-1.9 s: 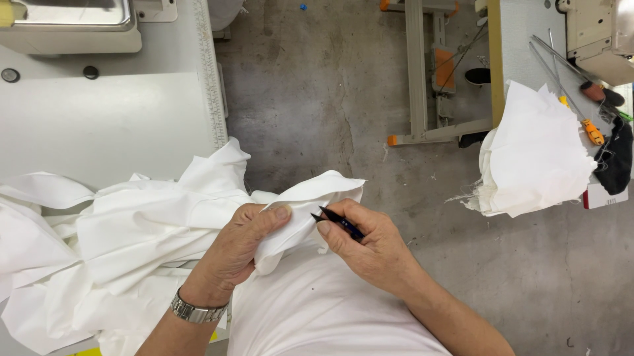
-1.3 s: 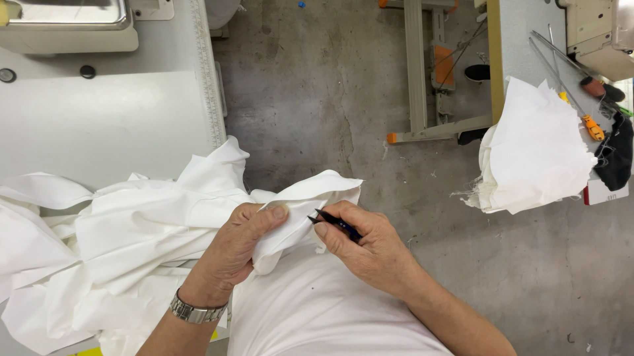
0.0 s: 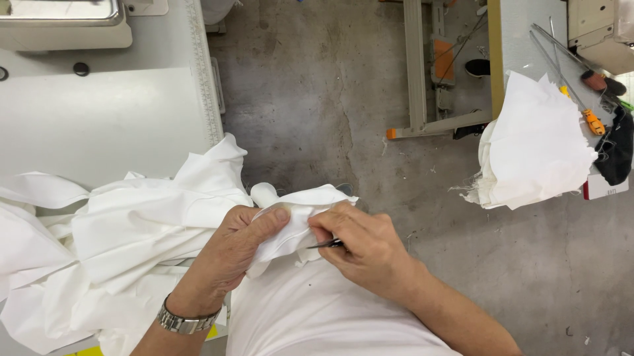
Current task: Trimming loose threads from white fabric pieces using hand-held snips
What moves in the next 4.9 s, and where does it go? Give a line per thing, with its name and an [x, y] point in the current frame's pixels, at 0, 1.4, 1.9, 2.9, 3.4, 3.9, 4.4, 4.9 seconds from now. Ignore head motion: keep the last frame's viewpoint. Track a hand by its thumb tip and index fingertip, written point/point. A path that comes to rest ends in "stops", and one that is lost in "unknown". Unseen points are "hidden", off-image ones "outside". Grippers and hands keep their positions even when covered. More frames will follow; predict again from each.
white fabric garment: [161, 229] [148, 233] [153, 229] [145, 229] stops
black thread snips: [331, 243] [439, 172] [330, 229] [341, 203] [312, 222] stops
left hand: [286, 212]/[275, 247] [279, 211]/[275, 203] [262, 216]/[264, 196] [277, 213]/[268, 203] [270, 208]/[263, 201] [269, 208]/[262, 197] [283, 213]/[271, 196] [274, 210]/[268, 200]
right hand: [321, 230]/[313, 223] [391, 159]/[377, 156] [300, 219]/[297, 212] [309, 201]/[314, 207] [297, 226]/[287, 217] [299, 225]/[289, 215] [298, 221]/[302, 225] [300, 229]/[293, 220]

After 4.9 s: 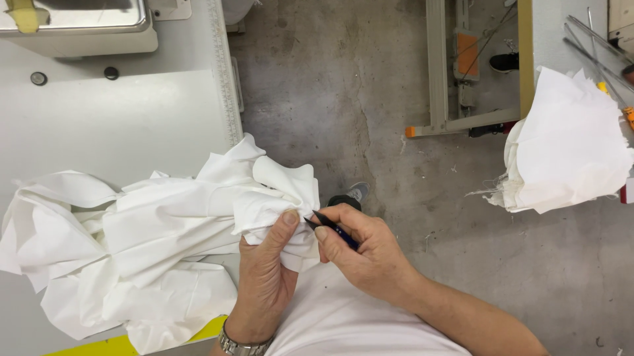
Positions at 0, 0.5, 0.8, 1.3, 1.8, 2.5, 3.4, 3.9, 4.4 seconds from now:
black thread snips: [333, 228] [335, 228] [335, 228] [338, 227] [337, 222] [357, 199] [391, 202] [364, 218] [360, 195]
left hand: [293, 214]/[287, 203] [295, 214]/[287, 201] [295, 213]/[285, 195] [298, 215]/[290, 199] [302, 215]/[292, 199] [310, 223]/[295, 194] [285, 221]/[279, 196] [297, 230]/[297, 231] [289, 224]/[287, 206]
right hand: [318, 234]/[311, 225] [323, 230]/[315, 223] [322, 233]/[312, 221] [323, 229]/[318, 228] [326, 227]/[320, 226] [340, 206]/[338, 211] [375, 189]/[375, 202] [330, 214]/[331, 224] [353, 203]/[341, 191]

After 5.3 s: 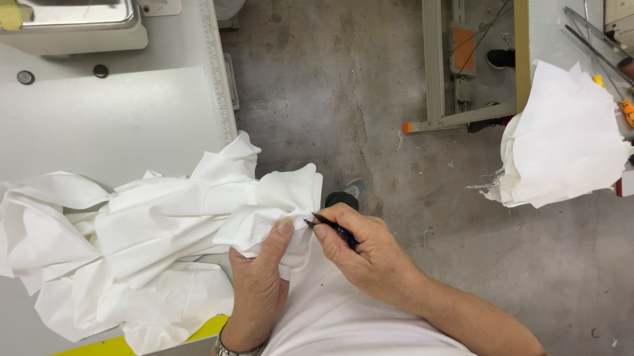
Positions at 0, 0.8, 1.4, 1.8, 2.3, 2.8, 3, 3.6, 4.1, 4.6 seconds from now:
black thread snips: [334, 228] [334, 236] [359, 213] [432, 187] [327, 242] [337, 213] [339, 198] [340, 183] [335, 169] [318, 229]
left hand: [289, 225]/[282, 213] [300, 226]/[290, 209] [301, 233]/[285, 214] [273, 223]/[259, 204] [279, 226]/[266, 203] [267, 214]/[271, 185] [265, 229]/[265, 197] [261, 220]/[268, 198] [267, 217]/[252, 183] [271, 219]/[266, 205]
right hand: [317, 232]/[308, 227] [314, 237]/[318, 242] [353, 222]/[352, 231] [448, 158]/[432, 180] [304, 238]/[305, 216] [303, 244]/[303, 184] [315, 211]/[313, 208] [316, 195]/[324, 201] [336, 177]/[322, 171] [300, 237]/[291, 224]

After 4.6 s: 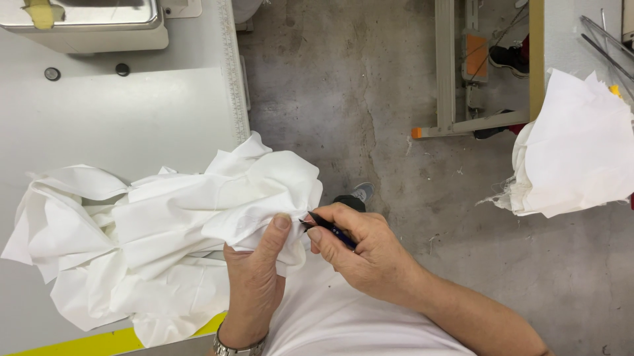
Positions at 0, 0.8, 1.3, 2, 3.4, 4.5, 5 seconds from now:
black thread snips: [330, 228] [333, 227] [334, 226] [350, 212] [337, 232] [375, 211] [344, 230]
left hand: [284, 218]/[280, 204] [292, 224]/[283, 201] [301, 225]/[289, 204] [296, 230]/[284, 205] [292, 230]/[278, 201] [303, 229]/[276, 195] [298, 227]/[281, 207]
right hand: [312, 236]/[304, 224] [317, 230]/[311, 230] [317, 229]/[318, 235] [319, 214]/[326, 224] [318, 235]/[313, 235] [344, 209]/[346, 212] [340, 231]/[336, 225]

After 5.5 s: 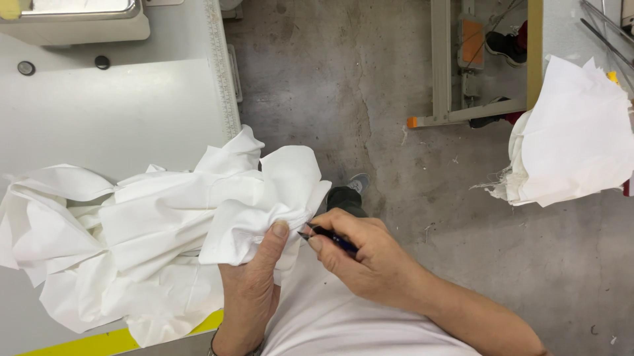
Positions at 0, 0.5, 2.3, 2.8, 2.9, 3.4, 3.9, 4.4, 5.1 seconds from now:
white fabric garment: [161, 225] [160, 226] [169, 225] [165, 244] [164, 248] [160, 267] [182, 230] stops
black thread snips: [332, 237] [331, 230] [340, 233] [342, 211] [342, 208] [344, 191] [367, 216] [351, 220] [351, 219]
left hand: [284, 224]/[269, 202] [287, 227]/[272, 203] [289, 239]/[277, 219] unknown
right hand: [315, 243]/[308, 238] [314, 238]/[308, 231] [308, 237]/[308, 230] [186, 291]/[174, 288] unknown

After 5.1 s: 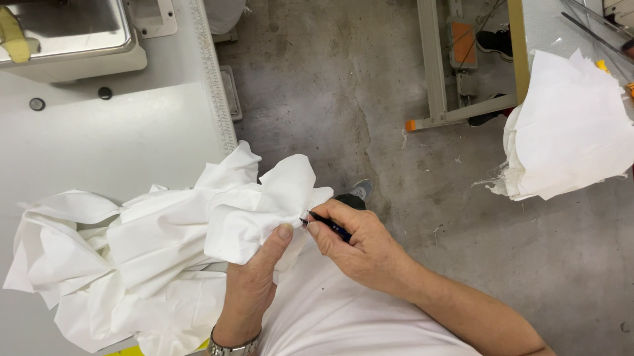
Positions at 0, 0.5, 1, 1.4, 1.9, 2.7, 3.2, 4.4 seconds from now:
black thread snips: [329, 224] [326, 228] [331, 236] [395, 190] [333, 195] [331, 234] [353, 216] [385, 197]
left hand: [290, 226]/[283, 195] [293, 231]/[289, 208] [300, 238]/[297, 230] [288, 251]/[278, 218] [237, 239]/[231, 210] [261, 238]/[258, 212] [248, 230]/[244, 202] [253, 231]/[252, 204]
right hand: [310, 227]/[306, 231] [309, 230]/[316, 242] [312, 238]/[324, 251] [375, 164]/[363, 177] [300, 212]/[307, 210] [299, 223]/[289, 215] [326, 199]/[324, 202] [348, 191]/[352, 187]

